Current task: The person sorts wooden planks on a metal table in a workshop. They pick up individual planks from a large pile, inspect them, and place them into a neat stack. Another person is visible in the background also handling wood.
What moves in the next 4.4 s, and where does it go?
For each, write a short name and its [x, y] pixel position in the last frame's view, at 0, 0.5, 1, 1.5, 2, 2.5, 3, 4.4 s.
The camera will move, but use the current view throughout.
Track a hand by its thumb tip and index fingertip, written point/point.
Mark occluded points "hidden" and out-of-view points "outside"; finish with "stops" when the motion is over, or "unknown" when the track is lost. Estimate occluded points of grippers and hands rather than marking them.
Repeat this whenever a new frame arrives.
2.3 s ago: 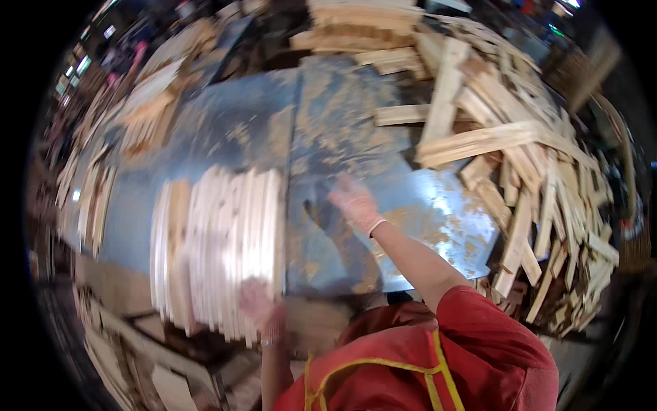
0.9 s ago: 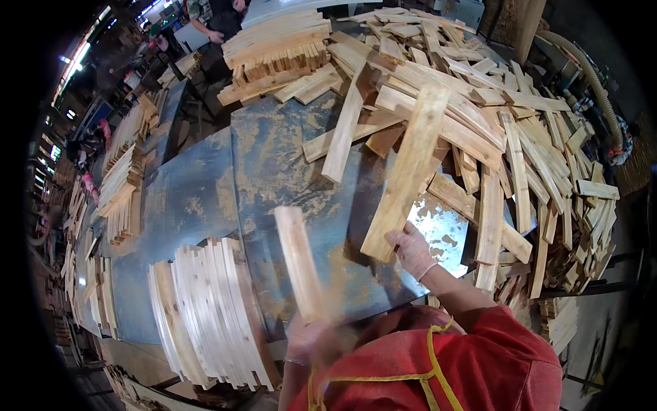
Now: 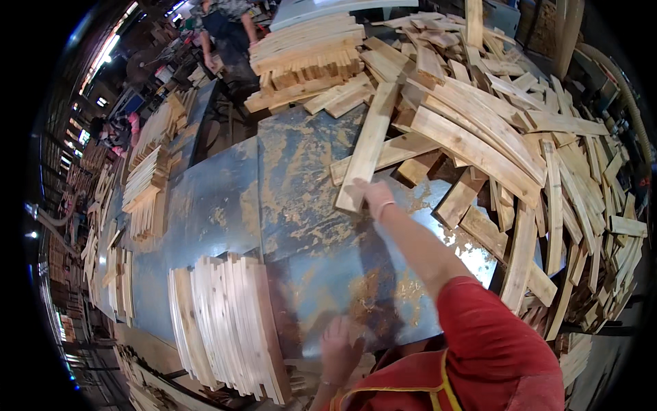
pale wooden plank: [368, 144] [324, 243] [317, 257] [290, 304] [290, 304] [290, 304] [292, 299] hidden
knotty tan plank: [477, 152] [465, 148] [405, 229] [281, 327] [297, 311] hidden hidden hidden
streaked yellowish plank: hidden hidden hidden [377, 229] [377, 229] [308, 216] [327, 265] hidden
bunch of pale planks: hidden hidden hidden hidden hidden hidden [253, 336] [274, 303]
left hand: [363, 342]/[344, 317] [352, 305]/[317, 291] [335, 332]/[313, 314] [262, 393]/[246, 390] [301, 369]/[282, 359] [307, 353]/[282, 341] [283, 361]/[265, 350] [252, 308]/[251, 306]
right hand: [357, 182]/[361, 186] [467, 170]/[475, 142] [412, 239]/[403, 225] [279, 339]/[283, 321] [302, 333]/[305, 329] [321, 183]/[322, 155] [335, 271]/[345, 270] [281, 283]/[297, 269]

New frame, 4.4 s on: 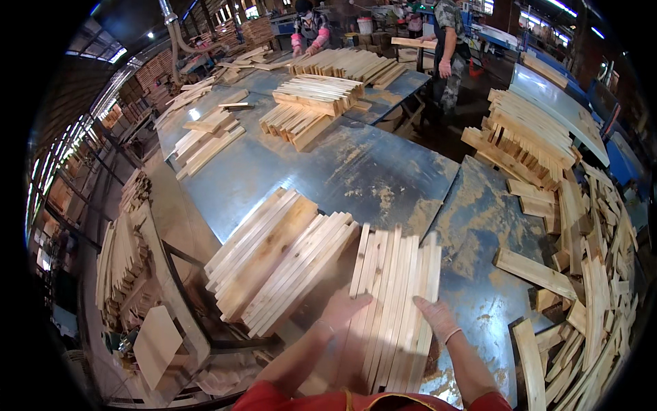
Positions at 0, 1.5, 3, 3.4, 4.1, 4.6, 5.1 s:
bunch of pale planks: [392, 308] [354, 307] [351, 308] [345, 300] [345, 300] [345, 300] hidden
golden wooden plank: hidden hidden [391, 319] [391, 321] [301, 284] hidden hidden
wide knotty orange plank: [267, 257] [267, 257] [267, 257] [267, 257] [285, 259] [389, 329] hidden
left hand: [373, 297]/[360, 289] [342, 335]/[341, 316] [265, 338]/[283, 352] [311, 309]/[317, 289] [268, 297]/[257, 291] [288, 304]/[284, 267] [360, 338]/[363, 313]
right hand: [415, 299]/[424, 296] [391, 265]/[398, 243] [368, 338]/[394, 320] [374, 339]/[397, 322] [288, 312]/[317, 297] [383, 333]/[399, 321] [436, 339]/[440, 323]

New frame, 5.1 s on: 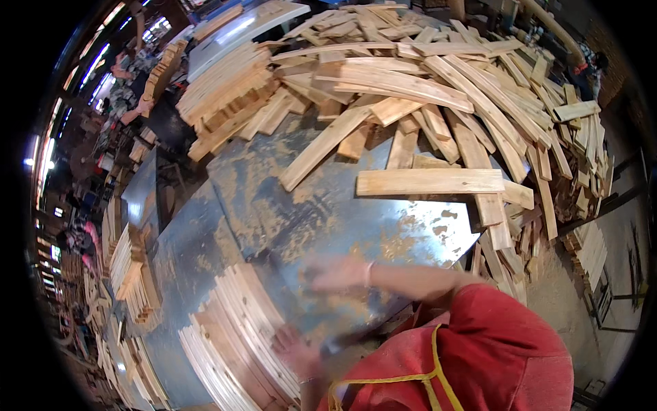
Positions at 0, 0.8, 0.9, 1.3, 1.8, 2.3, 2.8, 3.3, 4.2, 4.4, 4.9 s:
light pinkish plank: [429, 182] [339, 263] [303, 275] [284, 316] [284, 316] [284, 316] hidden hidden hidden hidden hidden
tan wooden plank: [477, 164] [477, 164] [482, 164] [455, 188] [432, 219] [341, 287] [276, 312] hidden hidden hidden hidden
tan wooden plank: hidden hidden hidden [428, 253] [400, 262] [371, 270] [280, 309] hidden hidden hidden hidden
pinkish brown plank: hidden hidden hidden [305, 191] [305, 191] [305, 191] [305, 191] [301, 210] [366, 250] [307, 286] [301, 319]
light wooden plank: hidden hidden hidden [479, 59] [479, 59] [479, 59] [479, 59] [358, 217] [290, 314] [286, 297] hidden
pale yellowish plank: hidden hidden hidden hidden hidden hidden hidden [429, 114] [429, 114] [429, 114] [387, 124]
left hand: [306, 340]/[282, 329] [346, 302]/[341, 299] [326, 323]/[315, 321] [343, 309]/[318, 293] [419, 279]/[391, 249] [376, 338]/[358, 316] [317, 342]/[284, 343] [371, 291]/[336, 290] [316, 349]/[292, 348] [326, 341]/[295, 340] [366, 289]/[334, 274]
right hand: [315, 289]/[310, 274] [420, 213]/[425, 191] [469, 188]/[477, 169] [442, 218]/[430, 224] [430, 262]/[411, 258] [376, 299]/[364, 294] [292, 320]/[288, 303] [353, 190]/[331, 171] [356, 258]/[362, 251] [314, 313]/[316, 313] [415, 174]/[415, 143]

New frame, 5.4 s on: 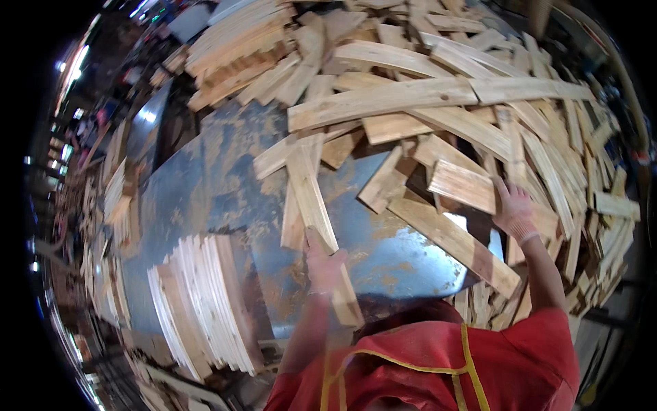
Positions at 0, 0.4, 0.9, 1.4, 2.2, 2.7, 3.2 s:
pale yellowish plank: [320, 226] [245, 276] [241, 297] hidden hidden hidden hidden
grainy pinkish plank: [488, 195] [340, 235] [256, 289] [241, 305] hidden hidden hidden
tan wooden plank: hidden [344, 256] [281, 290] [244, 301] [244, 297] hidden hidden
wide pale plank: [380, 101] [380, 101] [380, 101] [380, 101] [275, 241] [259, 285] hidden
wide tan plank: [300, 170] [300, 170] [300, 170] [300, 170] [295, 212] [266, 282] hidden
pale wooden plank: [529, 89] [529, 89] [529, 89] [529, 89] [429, 167] [297, 283] [278, 287]
bunch of pale planks: hidden hidden hidden hidden hidden [248, 294] [281, 289]
left hand: [339, 251]/[309, 228] [264, 309]/[242, 294] [278, 320]/[274, 307] [286, 298]/[259, 283] [303, 282]/[301, 277] [258, 346]/[238, 346] [284, 352]/[288, 355]
right hand: [497, 214]/[498, 179] [365, 266]/[363, 218] [274, 268]/[276, 266] [265, 217]/[269, 190] [427, 181]/[447, 142] [299, 263]/[300, 246] [271, 269]/[286, 246]

